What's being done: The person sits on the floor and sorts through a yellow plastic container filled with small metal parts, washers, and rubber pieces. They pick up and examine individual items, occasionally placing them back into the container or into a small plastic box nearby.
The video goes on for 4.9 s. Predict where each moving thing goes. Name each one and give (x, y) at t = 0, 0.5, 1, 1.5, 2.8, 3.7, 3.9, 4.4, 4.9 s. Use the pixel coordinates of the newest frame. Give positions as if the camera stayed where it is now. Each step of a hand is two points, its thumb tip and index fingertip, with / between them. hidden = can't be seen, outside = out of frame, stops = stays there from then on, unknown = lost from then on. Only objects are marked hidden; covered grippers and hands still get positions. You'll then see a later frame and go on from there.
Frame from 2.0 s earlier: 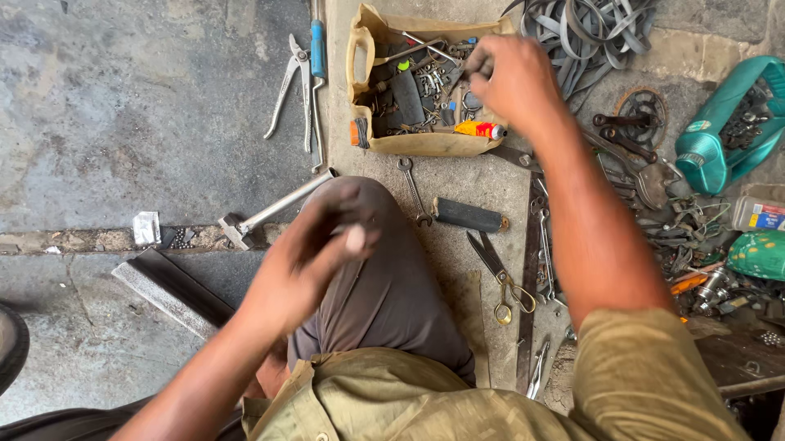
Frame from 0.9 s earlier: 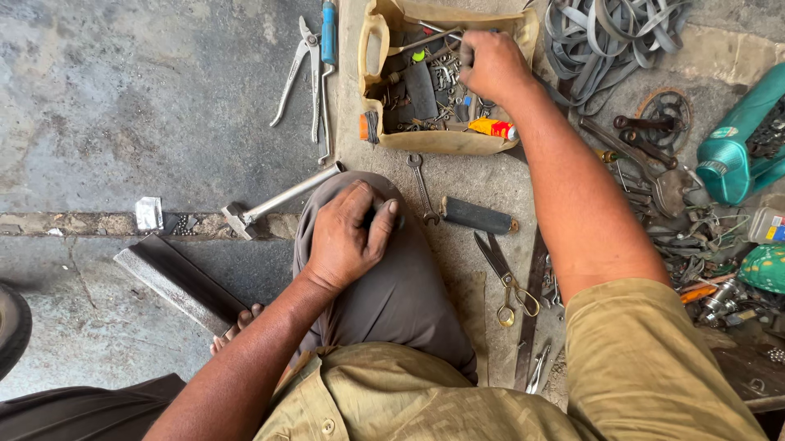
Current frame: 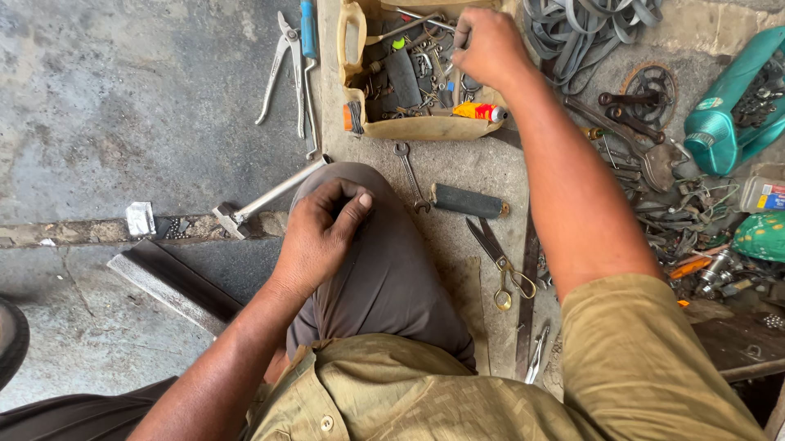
handful of small dark metal parts: hidden (285, 193) (274, 199) (300, 222) (223, 276) (245, 277) (244, 276) (248, 276) (242, 285)
left hand: (367, 199)/(364, 207) (279, 161)/(266, 176) (271, 179)/(273, 173) (305, 191)/(322, 157) (218, 237)/(239, 230) (244, 235)/(262, 234) (244, 234)/(263, 234) (251, 233)/(268, 235) (251, 239)/(266, 250)
right hand: (457, 55)/(462, 45) (486, 84)/(492, 69) (442, 49)/(435, 48) (354, 124)/(351, 107) (269, 102)/(265, 105) (475, 65)/(471, 65) (486, 65)/(487, 69) (479, 82)/(485, 86) (394, 125)/(404, 117)

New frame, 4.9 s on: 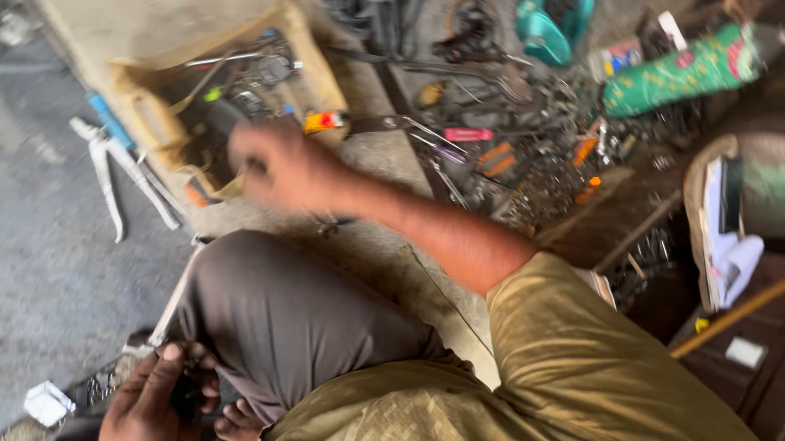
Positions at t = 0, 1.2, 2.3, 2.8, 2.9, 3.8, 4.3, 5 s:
small clear plastic box with lid: (616, 60) (645, 67) hidden hidden hidden (396, 159) (378, 145) (388, 161)
left hand: (173, 346)/(198, 347) (264, 245)/(279, 248) outside/(193, 431) outside/(178, 431) outside/(164, 436) (105, 422)/(116, 413) (115, 407)/(127, 402) (369, 224)/(365, 231)
right hand: (249, 175)/(252, 164) (606, 69)/(626, 65) (598, 75)/(618, 70) unknown

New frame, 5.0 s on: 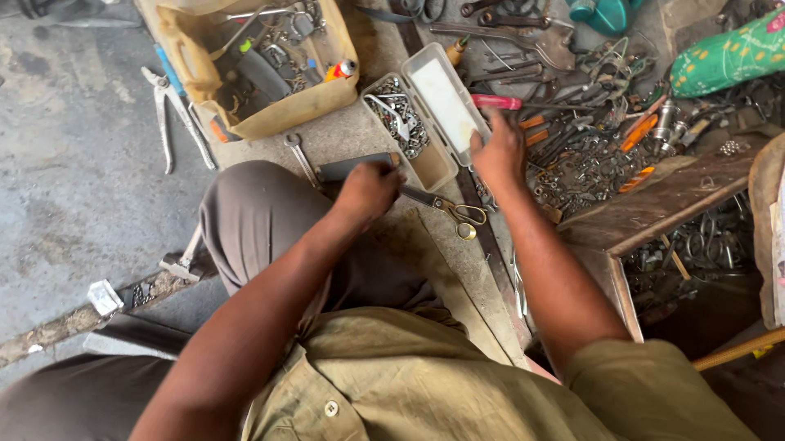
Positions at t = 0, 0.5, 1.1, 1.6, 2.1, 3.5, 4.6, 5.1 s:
small clear plastic box with lid: (426, 116) (435, 117) (430, 138) stops
handful of small dark metal parts: hidden (402, 169) (351, 159) (380, 161) (440, 158) hidden (437, 182) (437, 182)
left hand: (403, 171)/(398, 180) (403, 163)/(407, 158) (325, 125)/(355, 133) (345, 125)/(378, 135) (350, 147)/(350, 142) (240, 198)/(232, 188) (249, 197)/(242, 186) (251, 199)/(243, 188)
right hand: (474, 134)/(485, 109) (463, 167)/(462, 153) (404, 185)/(406, 182) (380, 178)/(389, 142) (434, 165)/(439, 152) (300, 37)/(311, 31) (315, 64)/(302, 66) (330, 92)/(321, 73)

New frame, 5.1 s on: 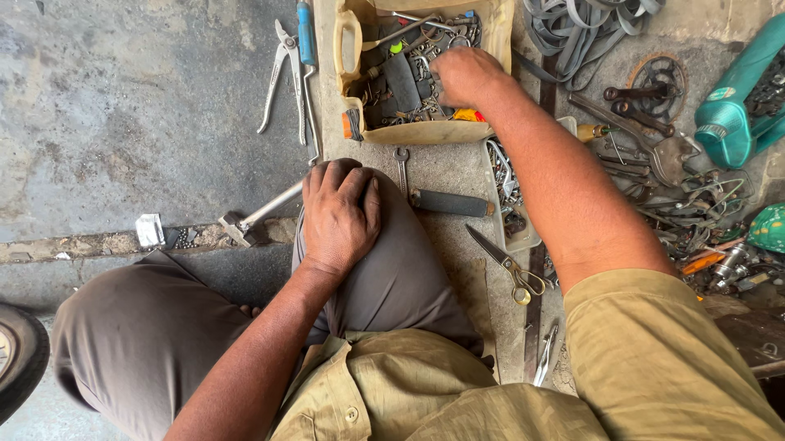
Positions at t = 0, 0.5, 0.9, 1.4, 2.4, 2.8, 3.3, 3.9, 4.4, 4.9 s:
yellow plastic container: (422, 71) (422, 71) (422, 71) (422, 71) (425, 66) (474, 94) (389, 246) (367, 247) (364, 242) (368, 247)
left hand: (373, 184)/(369, 171) (376, 184)/(371, 172) (376, 183)/(373, 171) (377, 184)/(373, 172) (331, 203)/(323, 186) (270, 220)/(266, 188) (310, 285)/(311, 249) (319, 317)/(328, 282) (318, 323)/(319, 276) (320, 325)/(320, 279)
right hand: (444, 102)/(443, 82) (463, 56)/(457, 51) (460, 58)/(451, 59) (467, 58)/(470, 53) (431, 101)/(431, 105) (544, 117)/(542, 86) (455, 205)/(430, 144) (418, 245)/(405, 204) (423, 290)/(427, 286) (407, 200)/(403, 187)

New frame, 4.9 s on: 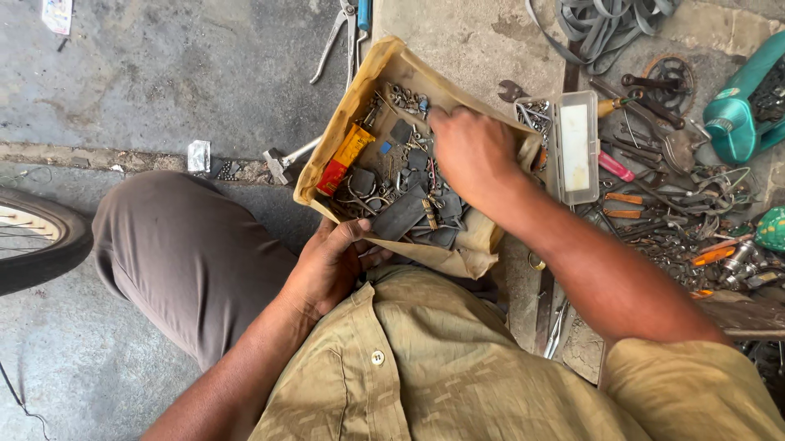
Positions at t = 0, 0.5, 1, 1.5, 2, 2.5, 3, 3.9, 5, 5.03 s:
left hand: (362, 227)/(359, 201) (360, 227)/(358, 206) (361, 234)/(354, 205) (356, 230)/(353, 205) (354, 215)/(357, 207) (249, 167)/(276, 158) (350, 218)/(337, 170) (352, 223)/(333, 172) (347, 229)/(335, 178) (347, 229)/(335, 179)
right hand: (448, 138)/(445, 127) (422, 137)/(414, 108) (415, 121)/(422, 110) (554, 129)/(569, 123) (554, 137)/(566, 131) (511, 173)/(515, 113) (497, 103)/(497, 23) (380, 154)/(374, 139) (556, 84)/(565, 73) (565, 87)/(574, 77)

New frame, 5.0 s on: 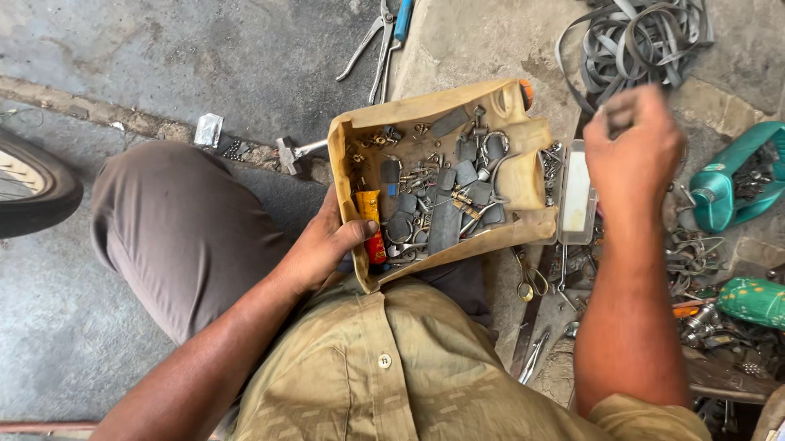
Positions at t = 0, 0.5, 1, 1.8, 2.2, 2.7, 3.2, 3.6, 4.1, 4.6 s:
yellow plastic container: (442, 181) (450, 180) (456, 180) (459, 179) (461, 180) (456, 178) stops
right hand: (594, 130)/(604, 122) (594, 131)/(600, 123) (412, 157)/(398, 128) (407, 164)/(414, 152) (388, 166)/(389, 145) (442, 160)/(445, 143) (438, 153)/(437, 131) (426, 154)/(415, 129) (437, 151)/(433, 137) (391, 173)/(383, 154)

